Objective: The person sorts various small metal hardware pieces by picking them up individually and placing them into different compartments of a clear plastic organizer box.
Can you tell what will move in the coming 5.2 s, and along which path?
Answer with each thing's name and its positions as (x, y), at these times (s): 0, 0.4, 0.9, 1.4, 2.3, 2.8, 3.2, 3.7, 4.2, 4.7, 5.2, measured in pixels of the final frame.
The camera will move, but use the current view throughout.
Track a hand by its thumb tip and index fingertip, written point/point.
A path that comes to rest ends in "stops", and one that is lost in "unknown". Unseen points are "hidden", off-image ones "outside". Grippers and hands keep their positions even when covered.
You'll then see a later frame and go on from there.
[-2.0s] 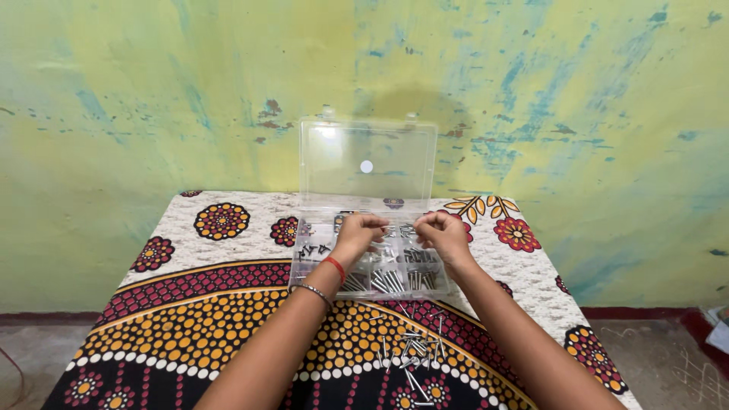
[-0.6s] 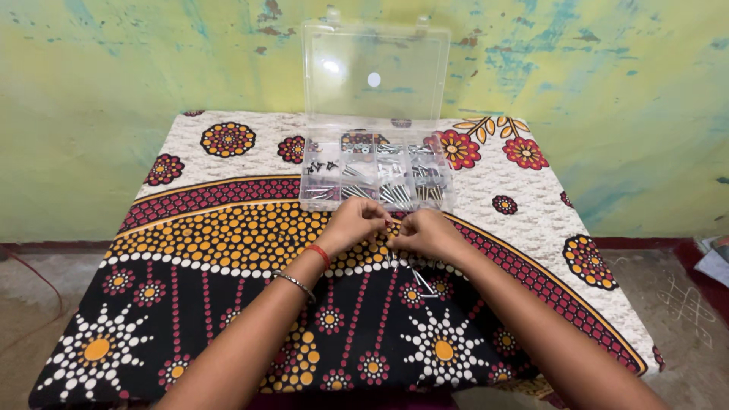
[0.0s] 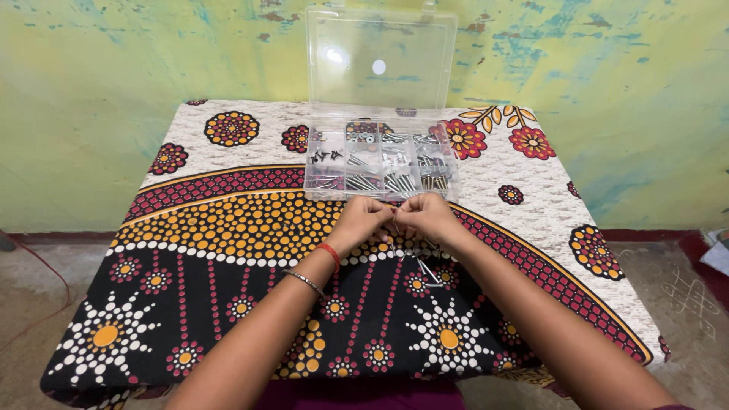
few short silver screws: (394, 212) (384, 228) (378, 211) (384, 216) (395, 215) (393, 214) (386, 211) (386, 213) (391, 200) (417, 139) (431, 127)
left hand: (391, 211)/(394, 223) (384, 211)/(388, 220) (370, 204)/(380, 205) (376, 210)/(382, 209) (385, 219)/(393, 214) (389, 215)/(394, 215) (384, 212)/(392, 210) (384, 211)/(392, 209) (386, 200)/(393, 200) (415, 139)/(420, 135) (429, 120)/(431, 120)
right hand: (397, 217)/(400, 224) (391, 218)/(391, 220) (397, 256)/(398, 251) (410, 248)/(414, 242) (404, 217)/(400, 213) (399, 212)/(395, 207) (392, 209)/(388, 206) (391, 208)/(388, 203) (398, 198)/(394, 186) (423, 142)/(415, 148) (440, 128)/(439, 124)

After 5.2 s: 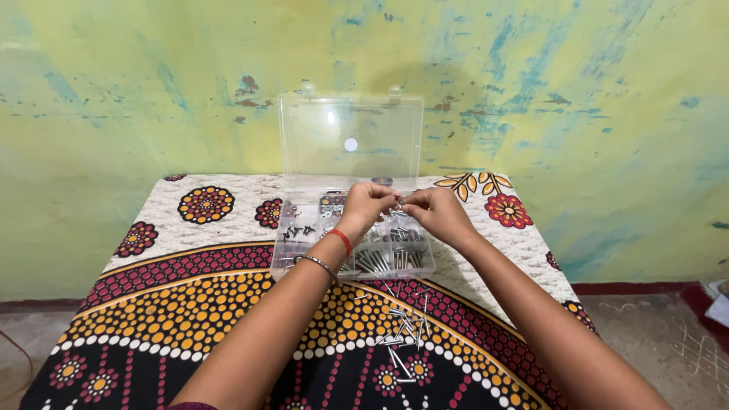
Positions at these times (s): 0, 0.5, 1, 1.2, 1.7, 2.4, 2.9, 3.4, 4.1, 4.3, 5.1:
few thin silver screws: hidden hidden hidden hidden hidden (387, 292) (367, 298) (363, 297) (359, 302) (360, 300) (353, 284)
left hand: (395, 199)/(398, 198) (384, 197)/(387, 195) (379, 234)/(386, 235) (386, 271)/(391, 273) (362, 296)/(365, 294) (357, 295)/(358, 301) (363, 299)/(367, 300) (358, 298)/(365, 303) (355, 292)/(362, 298) (356, 293)/(362, 296) (348, 278)/(355, 276)
right hand: (405, 209)/(405, 204) (401, 206)/(405, 202) (405, 243)/(404, 242) (404, 284)/(397, 278) (399, 299)/(405, 292) (391, 296)/(388, 290) (371, 296)/(368, 293) (368, 294)/(362, 290) (364, 292)/(360, 280) (367, 290)/(364, 277) (360, 287)/(356, 295)

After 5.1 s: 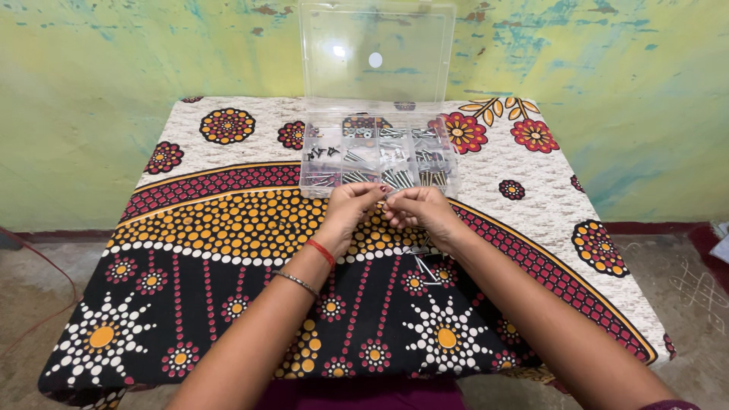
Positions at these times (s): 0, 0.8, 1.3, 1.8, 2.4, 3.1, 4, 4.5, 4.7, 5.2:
few thin silver screws: (385, 197) (351, 163) (361, 169) hidden hidden hidden hidden hidden hidden hidden
few long silver screws: hidden hidden hidden hidden hidden (395, 217) (369, 212) stops
left hand: (381, 191)/(387, 190) (306, 169)/(289, 156) (299, 162)/(292, 159) (399, 222)/(404, 216) (397, 213)/(398, 209) (396, 212)/(398, 221) (365, 216)/(371, 214) (366, 209)/(373, 208) (365, 212)/(374, 207) (371, 209)/(372, 211)
right hand: (393, 199)/(388, 207) (353, 168)/(355, 172) (369, 173)/(367, 174) (437, 207)/(435, 210) (415, 209)/(421, 208) (416, 217)/(426, 222) (399, 215)/(394, 212) (403, 225)/(398, 219) (407, 224)/(405, 217) (413, 226)/(417, 226)

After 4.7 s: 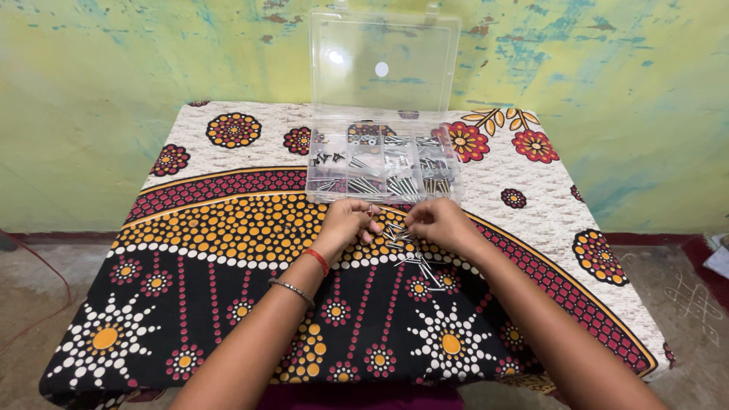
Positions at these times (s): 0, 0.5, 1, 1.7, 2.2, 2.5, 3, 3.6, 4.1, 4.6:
few long silver screws: (377, 214) (378, 216) (380, 220) (388, 215) (383, 214) (384, 212) (378, 201) (376, 203) (374, 180) (360, 169)
left hand: (369, 218)/(378, 213) (375, 215)/(377, 217) (379, 219)/(383, 220) (381, 212)/(386, 215) (379, 211)/(385, 213) (380, 213)/(385, 213) (377, 193)/(383, 189) (373, 192)/(376, 194) (343, 169)/(346, 166) (317, 187)/(313, 161)
right hand: (411, 230)/(409, 223) (417, 232)/(421, 232) (403, 233)/(405, 234) (393, 210)/(391, 208) (388, 204)/(386, 203) (387, 206)/(385, 203) (383, 201)/(374, 208) (381, 207)/(378, 212) (378, 184)/(378, 188) (359, 175)/(362, 181)

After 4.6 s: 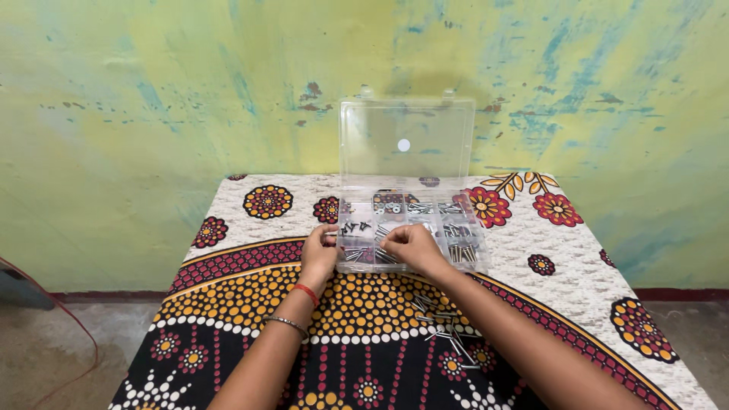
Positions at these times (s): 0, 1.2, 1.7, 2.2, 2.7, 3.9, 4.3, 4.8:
few slim silver screws: hidden hidden hidden hidden (428, 288) (410, 279) stops
left hand: (340, 253)/(337, 229) (406, 287)/(409, 280) (411, 312)/(410, 302) (411, 315)/(405, 307) (416, 308)/(416, 302) (406, 276)/(406, 276) (400, 275)/(405, 277) (401, 279)/(405, 283)
right hand: (381, 245)/(384, 250) (425, 290)/(421, 286) (432, 302)/(431, 297) (439, 305)/(439, 299) (436, 289)/(434, 288) (415, 284)/(411, 285) (413, 286)/(411, 287) (415, 272)/(410, 267)

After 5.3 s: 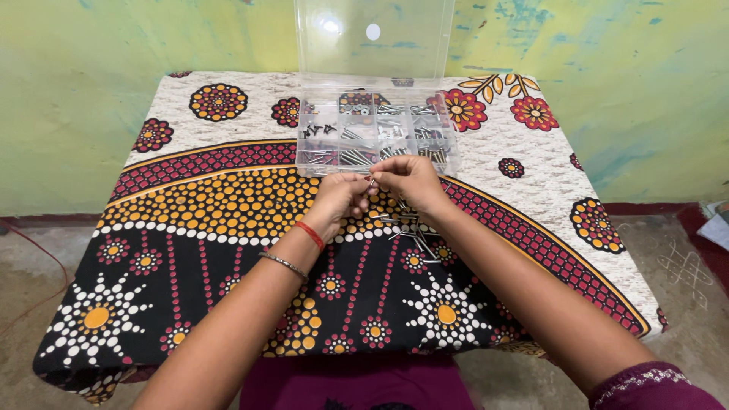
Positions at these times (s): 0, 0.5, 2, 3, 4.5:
few slim silver screws: (371, 182) (369, 185) (373, 172) (338, 146) hidden
left hand: (369, 183)/(372, 187) (366, 183)/(372, 185) (369, 169)/(374, 166) (329, 144)/(333, 134) (384, 224)/(380, 216)
right hand: (377, 174)/(373, 171) (375, 181)/(372, 174) (378, 173)/(375, 180) (341, 146)/(341, 151) (397, 205)/(392, 203)

